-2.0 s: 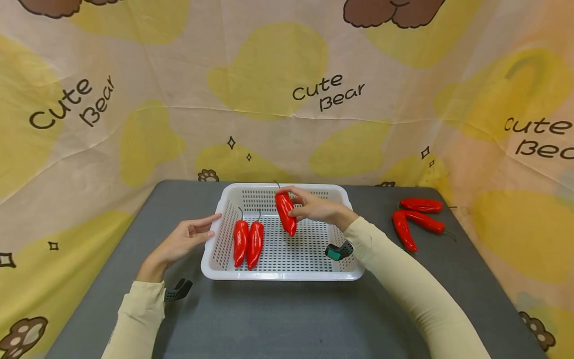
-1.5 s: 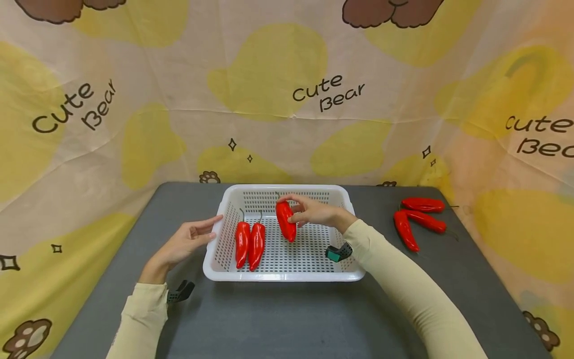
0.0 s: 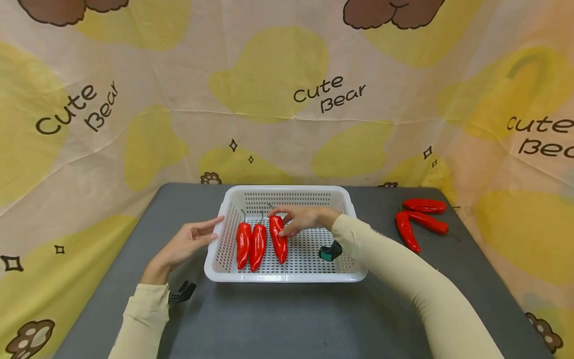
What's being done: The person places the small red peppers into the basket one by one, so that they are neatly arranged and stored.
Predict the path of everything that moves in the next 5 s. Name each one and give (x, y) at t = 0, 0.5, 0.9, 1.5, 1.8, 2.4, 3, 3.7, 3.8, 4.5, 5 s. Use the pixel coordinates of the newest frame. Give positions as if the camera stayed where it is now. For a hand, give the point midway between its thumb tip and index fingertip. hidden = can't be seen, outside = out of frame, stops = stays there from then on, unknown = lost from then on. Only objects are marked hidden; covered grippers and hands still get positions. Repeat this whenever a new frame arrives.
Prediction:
right hand: (269, 228) (268, 227) (268, 226) (275, 215) (280, 206) (305, 190) (331, 178) (368, 178) (372, 180) (400, 194) (411, 211)

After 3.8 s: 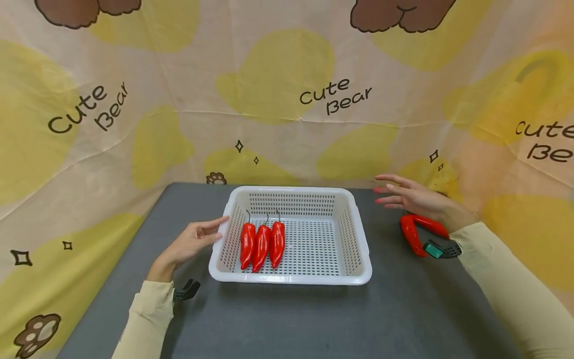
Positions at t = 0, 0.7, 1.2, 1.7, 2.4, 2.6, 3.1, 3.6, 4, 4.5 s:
small red pepper: (411, 235) (411, 235) (411, 235) (411, 235) (409, 236) (407, 236) (404, 236) (406, 232) (406, 231) (398, 208)
right hand: (377, 183) (405, 198) (416, 214) (410, 225) (404, 229) (401, 229) (395, 228) (399, 223) (400, 223) (393, 200)

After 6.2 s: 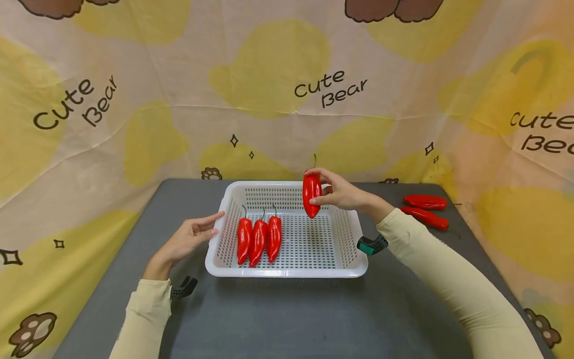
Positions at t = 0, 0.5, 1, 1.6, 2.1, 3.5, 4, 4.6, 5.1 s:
small red pepper: (311, 194) (304, 205) (296, 218) (292, 231) (293, 237) (287, 242) stops
right hand: (304, 189) (297, 200) (288, 215) (285, 227) (286, 233) (282, 235) (285, 230) (295, 212) (308, 205)

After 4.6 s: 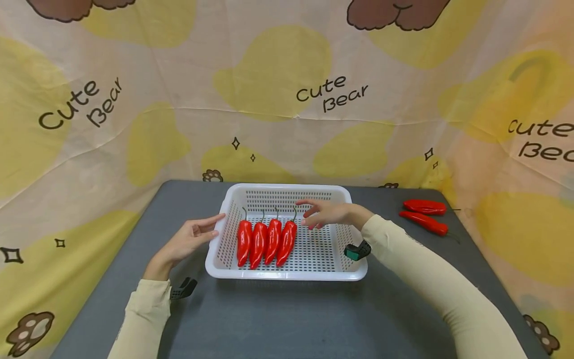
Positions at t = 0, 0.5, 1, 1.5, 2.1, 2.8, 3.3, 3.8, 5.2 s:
right hand: (295, 215) (308, 207) (325, 206) (347, 200) (379, 202) (419, 217) (441, 223) unknown

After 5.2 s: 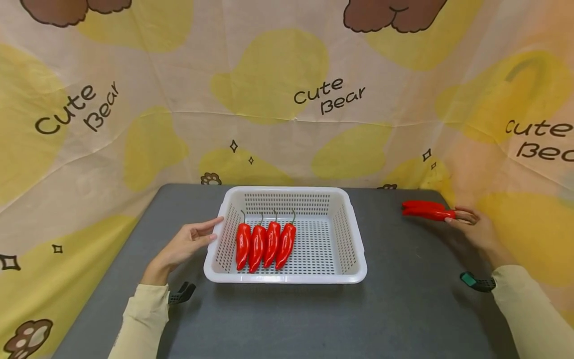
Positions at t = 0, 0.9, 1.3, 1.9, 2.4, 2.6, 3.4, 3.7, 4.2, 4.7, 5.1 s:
small red pepper: (430, 213) (435, 223) (442, 225) (416, 215) (405, 209) (400, 208) (370, 212) (357, 218) (334, 223) (317, 228) (307, 233)
right hand: (448, 215) (445, 202) (432, 198) (417, 195) (397, 203) (391, 200) (365, 203) (352, 208) (329, 215) (310, 221) (302, 225)

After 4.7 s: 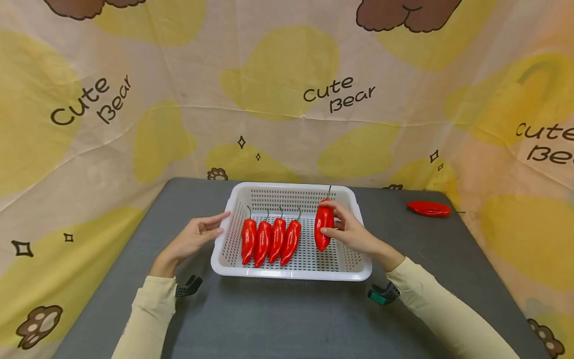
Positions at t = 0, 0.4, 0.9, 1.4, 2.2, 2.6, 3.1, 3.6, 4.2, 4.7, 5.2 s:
small red pepper: (324, 225) (314, 230) (314, 236) (310, 244) (302, 242) stops
right hand: (316, 218) (307, 223) (306, 230) (304, 238) (303, 239) (301, 244) (300, 245) (302, 237) (306, 226) (334, 204) (366, 188)

